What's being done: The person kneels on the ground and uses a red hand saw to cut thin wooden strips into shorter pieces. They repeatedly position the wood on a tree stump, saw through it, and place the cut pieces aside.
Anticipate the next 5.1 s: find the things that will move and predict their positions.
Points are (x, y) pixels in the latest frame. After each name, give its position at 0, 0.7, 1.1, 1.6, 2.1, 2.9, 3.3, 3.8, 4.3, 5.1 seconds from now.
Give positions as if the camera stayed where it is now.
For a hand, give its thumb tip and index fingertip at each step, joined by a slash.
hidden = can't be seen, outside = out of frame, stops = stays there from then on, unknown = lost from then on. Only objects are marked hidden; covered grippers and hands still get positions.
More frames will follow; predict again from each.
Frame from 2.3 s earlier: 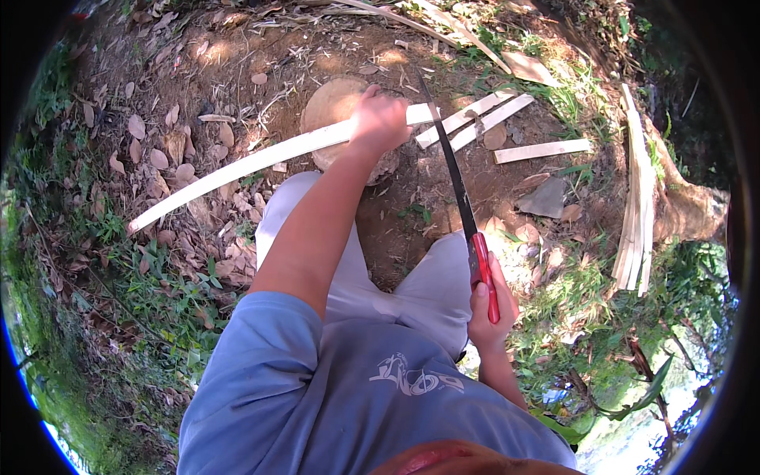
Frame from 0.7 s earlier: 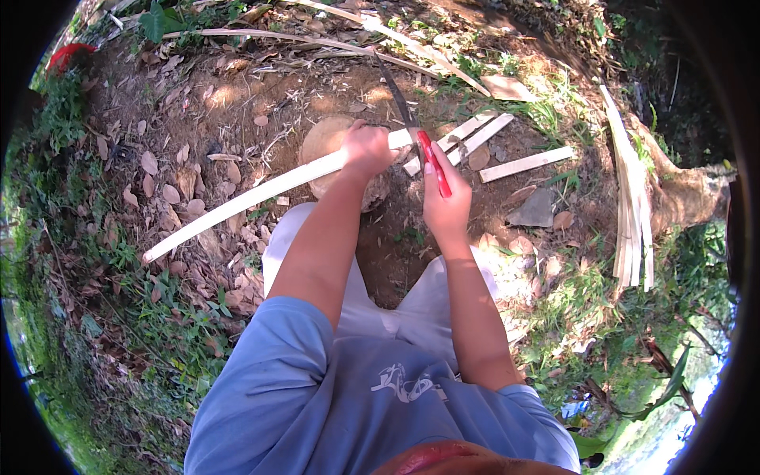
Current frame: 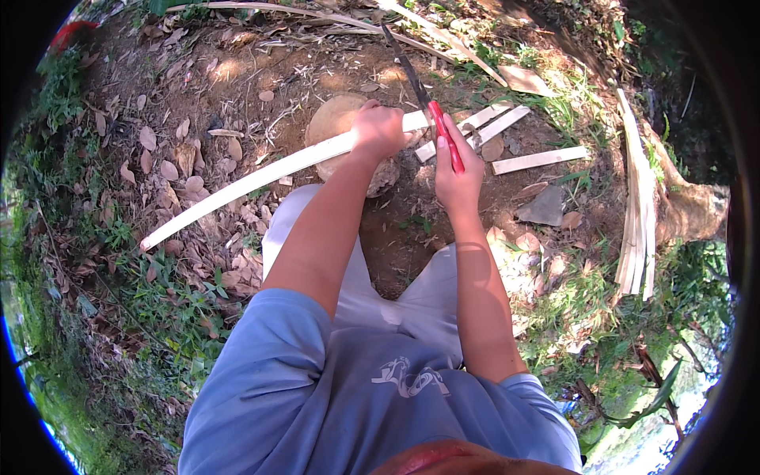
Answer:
red-handled hand saw: (425, 102) (434, 129) (435, 144) (432, 119) (458, 202) (432, 130) (452, 176) (422, 92) (428, 94) (433, 131)
long pale wooden strip: (285, 165) (287, 167) (289, 162) (291, 163) (287, 168) (283, 170) (284, 171) (289, 164) (298, 156) (287, 167)
right hand: (441, 142)/(447, 119) (451, 184)/(456, 158) (446, 200)/(455, 174) (451, 164)/(456, 141) (474, 275)/(482, 248) (452, 183)/(460, 154) (478, 240)/(485, 210) (432, 125)/(439, 103) (422, 124)/(435, 97) (449, 184)/(457, 158)

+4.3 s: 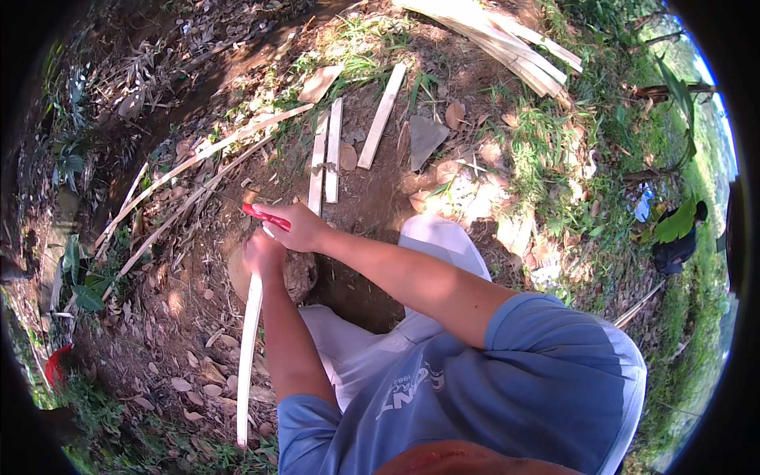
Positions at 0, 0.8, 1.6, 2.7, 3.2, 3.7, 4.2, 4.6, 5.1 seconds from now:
red-handled hand saw: (248, 210) (276, 223) (318, 242) (297, 261) (305, 232) (296, 231) (250, 215) (261, 217) (277, 219)
long pale wooden strip: (252, 315) (255, 326) (256, 325) (265, 329) stops
left hand: (276, 229)/(267, 236) (286, 235)/(272, 238) (286, 236)/(273, 238) (280, 231)/(266, 234) (279, 232)/(265, 235) (281, 235)/(267, 238) (282, 232)/(267, 235) (285, 231)/(270, 235) (291, 240)/(285, 245)
right hand: (268, 227)/(254, 205) (319, 237)/(304, 218) (372, 262)/(352, 238) (352, 277)/(331, 253) (359, 227)/(343, 205) (349, 240)/(332, 216) (271, 223)/(264, 207) (297, 223)/(286, 208) (318, 225)/(309, 208)

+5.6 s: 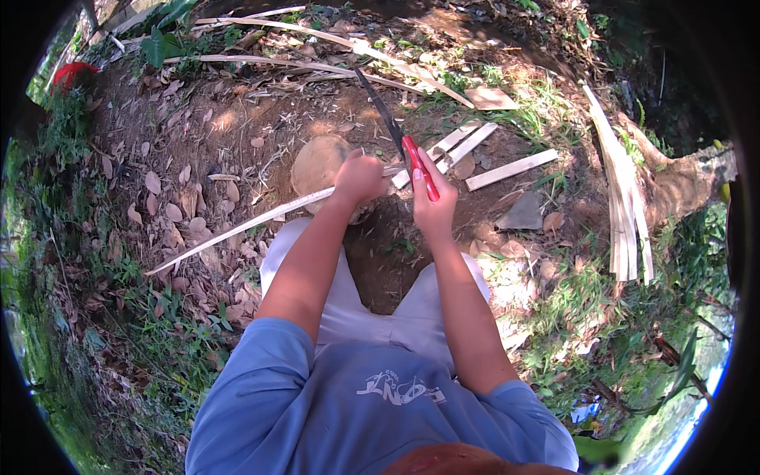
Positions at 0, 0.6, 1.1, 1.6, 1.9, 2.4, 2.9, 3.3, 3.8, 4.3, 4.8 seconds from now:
red-handled hand saw: (398, 135) (399, 138) (433, 222) (400, 142) (415, 185) (408, 169) (444, 251) (408, 164) (445, 257) (402, 147) (409, 168)
long pale wooden strip: (279, 210) (281, 213) (283, 219) (284, 213) (280, 214) (280, 212) (285, 216) (281, 211) (285, 217) (285, 217) (290, 222)
right hand: (418, 171)/(422, 149) (421, 174)/(421, 158) (464, 278)/(462, 254) (423, 179)/(423, 163) (439, 232)/(439, 213) (429, 217)/(430, 195) (474, 314)/(473, 293) (433, 211)/(433, 192) (468, 321)/(471, 299) (422, 174)/(423, 156) (431, 214)/(433, 193)

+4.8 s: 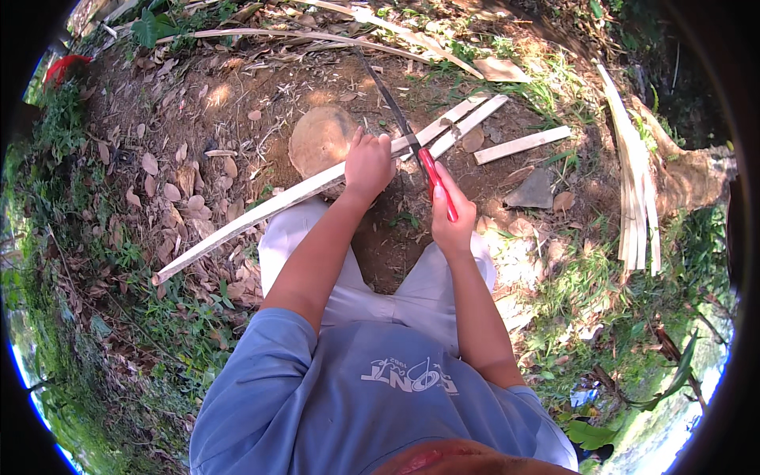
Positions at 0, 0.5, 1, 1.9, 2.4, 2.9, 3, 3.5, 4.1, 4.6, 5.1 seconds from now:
red-handled hand saw: (412, 139) (416, 119) (405, 119) (422, 135) (407, 126) (416, 142) (419, 151) (436, 208) (399, 110) (404, 116) (405, 124)
right hand: (436, 189)/(438, 166) (444, 162)/(443, 142) (431, 161)/(431, 142) (451, 187)/(450, 164) (435, 171)/(433, 151) (444, 195)/(442, 173) (449, 204)/(449, 180) (450, 273)/(451, 246) (421, 147)/(422, 126) (429, 156)/(428, 136) (427, 171)/(428, 149)

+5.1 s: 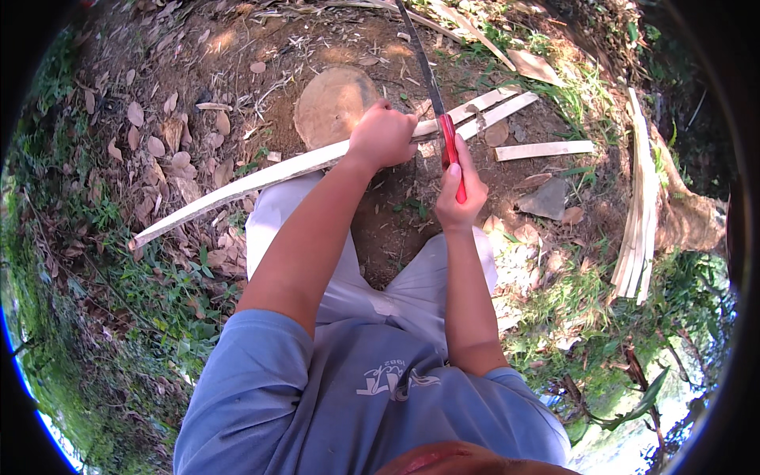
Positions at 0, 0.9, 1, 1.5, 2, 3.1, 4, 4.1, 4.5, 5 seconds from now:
red-handled hand saw: (437, 106) (442, 123) (442, 119) (455, 108) (441, 104) (445, 126) (429, 80) (437, 97) (468, 210) (460, 104)
long pale wooden strip: (283, 171) (280, 154) (283, 153) (294, 170) (292, 173) (295, 171) (293, 172) (290, 167) stops
left hand: (410, 147)/(401, 136) (407, 153)/(401, 139) (408, 153)/(402, 137) (412, 134)/(399, 123) (406, 131)/(396, 126) (406, 130)/(394, 124) (405, 134)/(396, 127) (405, 134)/(396, 126) stops
right hand: (452, 165)/(457, 139) (448, 184)/(456, 158) (450, 181)/(458, 156) (472, 168)/(477, 143) (463, 158)/(465, 135) (464, 185)/(466, 162) (452, 133)/(453, 108) (459, 151)/(462, 125) (485, 281)/(489, 257) (490, 162)/(486, 136)

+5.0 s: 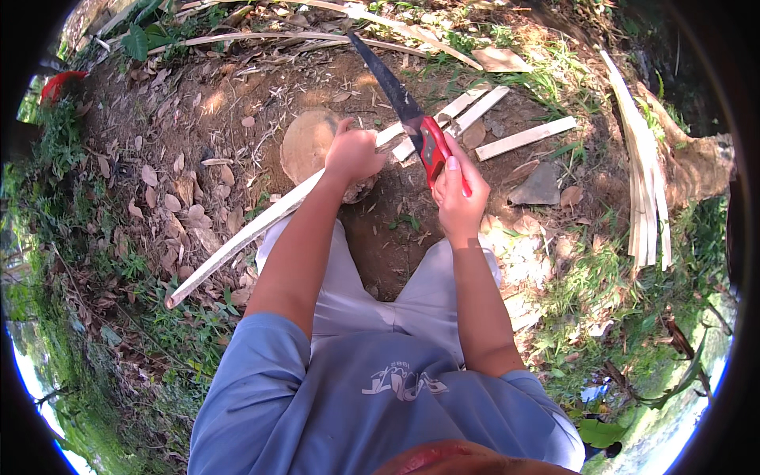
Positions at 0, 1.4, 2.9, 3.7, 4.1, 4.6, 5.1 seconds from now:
red-handled hand saw: (411, 116) (400, 117) (490, 226) (483, 231) (484, 229) (477, 219) (457, 126)
long pale wooden strip: (289, 203) (279, 197) (305, 188) (291, 200) (293, 200) (305, 190) (322, 183)
left hand: (377, 156)/(370, 150) (375, 140)/(359, 138) (413, 141)/(403, 132) (423, 141)/(404, 139) (422, 123)/(412, 145) (421, 127)/(400, 138) (437, 148)/(411, 136)
right hand: (451, 162)/(444, 139) (429, 165)/(433, 143) (503, 292)/(514, 267) (494, 293)/(502, 270) (494, 287)/(503, 263) (492, 276)/(500, 252) (480, 186)/(488, 160)

